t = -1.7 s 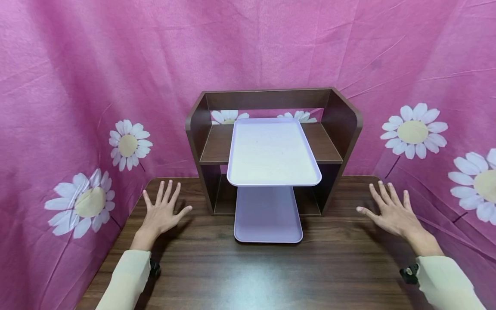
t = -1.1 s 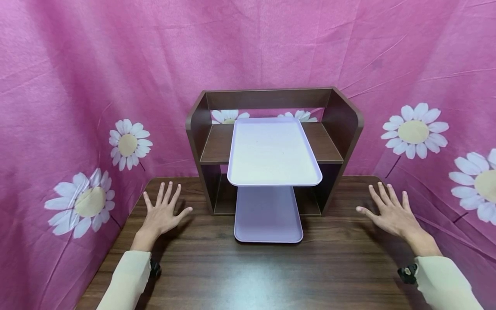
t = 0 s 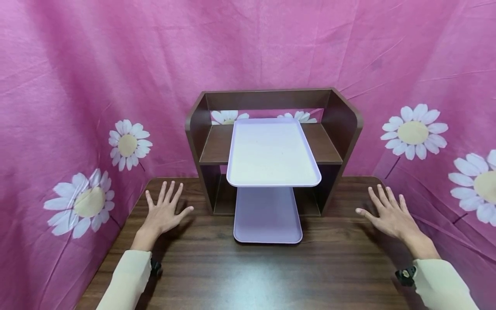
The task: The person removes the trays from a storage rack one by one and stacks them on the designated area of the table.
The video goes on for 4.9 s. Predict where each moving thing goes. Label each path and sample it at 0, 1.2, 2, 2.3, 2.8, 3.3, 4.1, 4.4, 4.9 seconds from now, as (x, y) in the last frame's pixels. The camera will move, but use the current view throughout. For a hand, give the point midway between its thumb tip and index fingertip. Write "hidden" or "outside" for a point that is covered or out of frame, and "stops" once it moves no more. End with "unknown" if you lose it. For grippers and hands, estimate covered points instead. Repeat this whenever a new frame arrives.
left hand: (190, 197) (188, 192) (195, 171) (200, 164) (206, 157) stops
right hand: (372, 198) (343, 220) (303, 238) (292, 245) (282, 253) (282, 248) (295, 230) (297, 230) (299, 229)

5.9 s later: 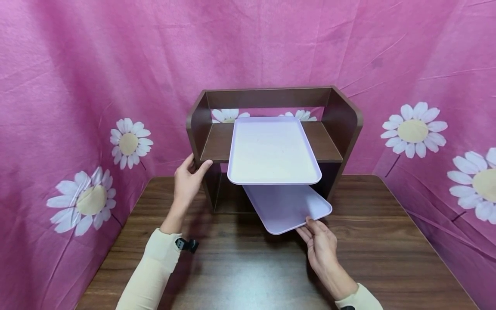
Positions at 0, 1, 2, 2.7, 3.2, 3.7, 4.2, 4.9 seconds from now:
lavender plastic tray: (279, 200) (273, 203) (274, 208) (278, 217) (281, 226) (279, 235) (277, 243) (274, 250)
right hand: (312, 221) (317, 215) (330, 209) (338, 214) (340, 220) (338, 227) (333, 235) (327, 242)

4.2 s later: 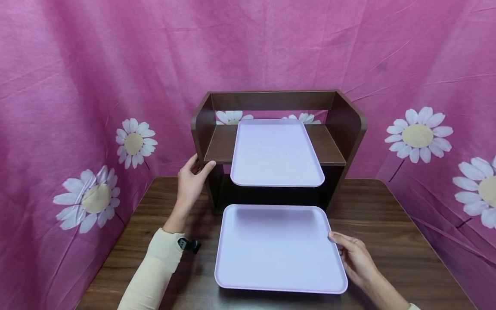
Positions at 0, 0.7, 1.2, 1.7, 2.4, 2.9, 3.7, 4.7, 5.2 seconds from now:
lavender plastic tray: (279, 245) (276, 252) (276, 255) stops
right hand: (336, 238) (329, 245) (325, 246) (327, 247) (327, 249) (328, 250) (323, 240) (298, 201) (291, 187)

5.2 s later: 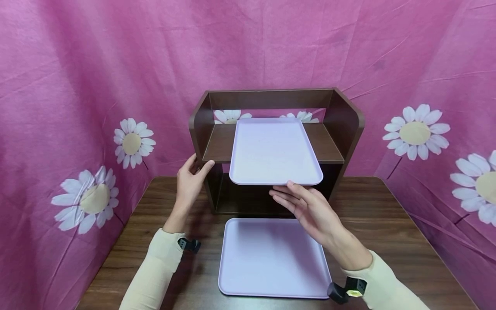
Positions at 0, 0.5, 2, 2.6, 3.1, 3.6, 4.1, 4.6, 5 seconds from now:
pale lavender plastic tray: (274, 150) (275, 150) (289, 150) (286, 149) (283, 153) (280, 160) (280, 163) (285, 171) (292, 178)
right hand: (290, 186) (292, 178) (324, 172) (333, 168) (346, 172) (350, 167) (354, 168) (359, 169) (364, 173)

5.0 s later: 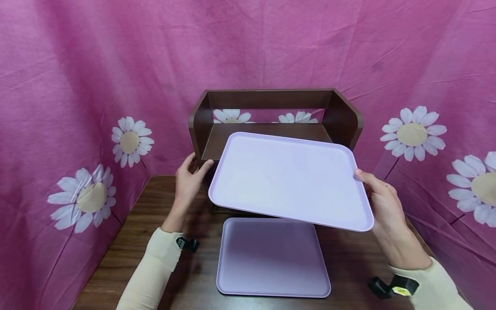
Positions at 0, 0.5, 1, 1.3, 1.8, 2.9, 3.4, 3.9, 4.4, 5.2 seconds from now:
pale lavender plastic tray: (291, 178) (292, 189) (289, 204) (286, 210) (282, 219) (277, 240) (275, 246) (274, 250) (273, 252) (273, 254)
right hand: (363, 173) (365, 180) (357, 192) (353, 198) (348, 207) (333, 228) (328, 235) (325, 239) stops

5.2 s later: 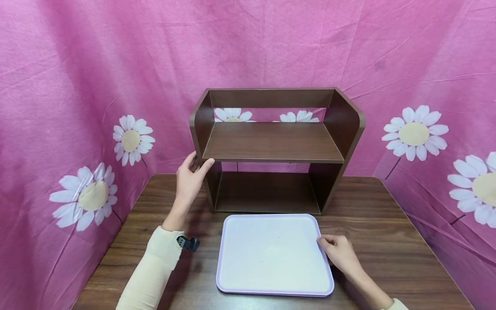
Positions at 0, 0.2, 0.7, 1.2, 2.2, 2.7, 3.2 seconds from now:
left hand: (210, 155) (210, 155) (210, 154) (210, 155) (202, 179) (191, 196) (189, 191)
right hand: (325, 241) (325, 241) (325, 245) (325, 246) (336, 234) (359, 214) (368, 198)

